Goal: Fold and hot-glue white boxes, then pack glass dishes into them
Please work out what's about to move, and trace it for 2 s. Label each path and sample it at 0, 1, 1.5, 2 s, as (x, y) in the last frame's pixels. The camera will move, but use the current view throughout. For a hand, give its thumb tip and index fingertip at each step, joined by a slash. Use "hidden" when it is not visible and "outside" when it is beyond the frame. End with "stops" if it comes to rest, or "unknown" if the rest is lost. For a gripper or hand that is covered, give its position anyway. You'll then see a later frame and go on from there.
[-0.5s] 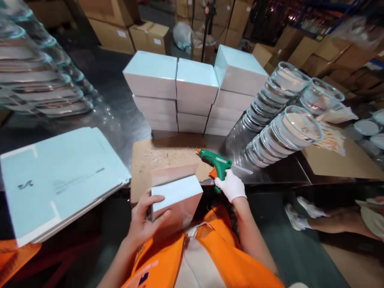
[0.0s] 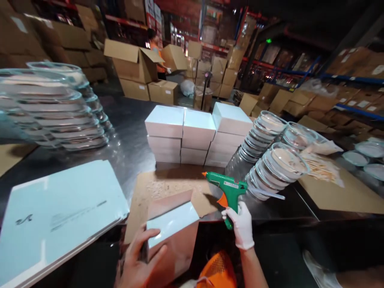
green hot glue gun: (229, 189) (213, 233) hidden hidden
white cardboard box: (172, 238) (190, 226) (186, 228) (180, 235)
left hand: (160, 242)/(155, 233) (187, 231)/(184, 220) (181, 233)/(178, 223) (169, 229)/(163, 218)
right hand: (225, 204)/(229, 207) (203, 247)/(212, 246) unknown

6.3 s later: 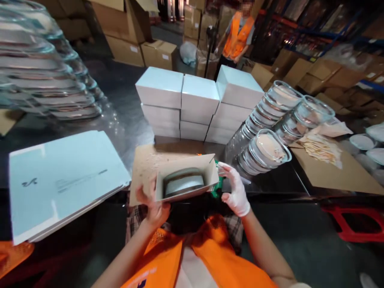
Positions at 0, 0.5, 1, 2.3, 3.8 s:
green hot glue gun: (218, 181) (218, 181) (221, 167) (222, 169) (218, 168)
white cardboard box: hidden (184, 180) (184, 174) (183, 195) (175, 192)
right hand: (224, 194)/(220, 164) (213, 173)/(218, 159) (217, 181)/(220, 182) (215, 179)/(212, 183) (192, 218)/(192, 205)

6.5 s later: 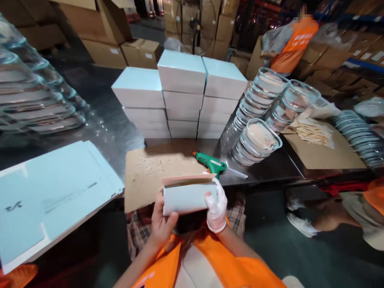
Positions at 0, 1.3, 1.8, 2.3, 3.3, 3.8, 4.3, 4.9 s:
green hot glue gun: (212, 164) (204, 194) (208, 176) (211, 163) (205, 158) stops
white cardboard box: (189, 196) (185, 185) (182, 194) (178, 203) (171, 200) (178, 202) (203, 181) (233, 156)
oval glass dish: (263, 136) (263, 136) (263, 136) (263, 136) (263, 136) (263, 136) (255, 134) (291, 135)
left hand: (174, 213)/(174, 199) (183, 191)/(178, 183) (173, 195)/(168, 187) (163, 198)/(157, 190) (146, 192)/(140, 189) unknown
right hand: (207, 192)/(208, 177) (197, 204)/(200, 202) unknown

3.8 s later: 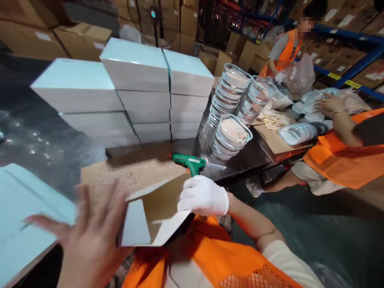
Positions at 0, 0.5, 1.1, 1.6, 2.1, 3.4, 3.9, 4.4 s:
green hot glue gun: (190, 162) (190, 162) (190, 162) (190, 162) (190, 162) (209, 158) (177, 203) hidden
white cardboard box: (156, 214) (188, 176) (208, 153) (154, 186) (151, 189) (156, 203) (157, 193) (156, 206)
oval glass dish: (235, 130) (228, 128) (258, 127) (217, 183) (152, 193) hidden hidden hidden
right hand: (182, 208)/(182, 207) (225, 138)/(227, 127) (263, 132)/(262, 123) (229, 184)/(210, 163) (186, 194)/(180, 163) (193, 180)/(195, 181) (175, 209)/(178, 209) unknown

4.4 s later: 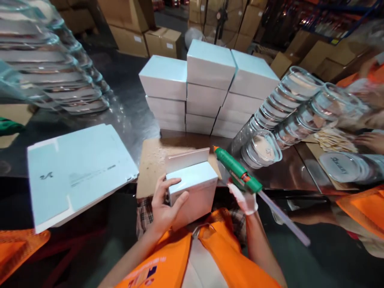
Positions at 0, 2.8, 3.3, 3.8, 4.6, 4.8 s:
white cardboard box: (192, 190) (160, 59) hidden hidden hidden hidden

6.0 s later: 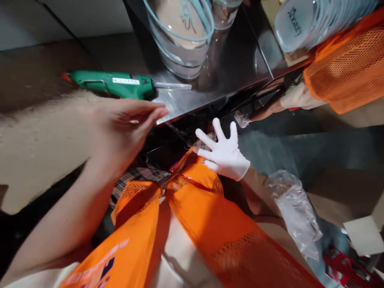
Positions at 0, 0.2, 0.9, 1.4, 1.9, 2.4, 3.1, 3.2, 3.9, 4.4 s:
left hand: (165, 111)/(163, 112) (206, 136)/(201, 139) unknown
right hand: (202, 160)/(192, 152) (201, 160)/(195, 149) (222, 166)/(216, 157) (225, 162)/(221, 152) (236, 165)/(230, 157) (221, 172)/(217, 166) (282, 164)/(263, 141) (264, 142)/(267, 124) (211, 126)/(204, 117) (200, 134)/(205, 108)

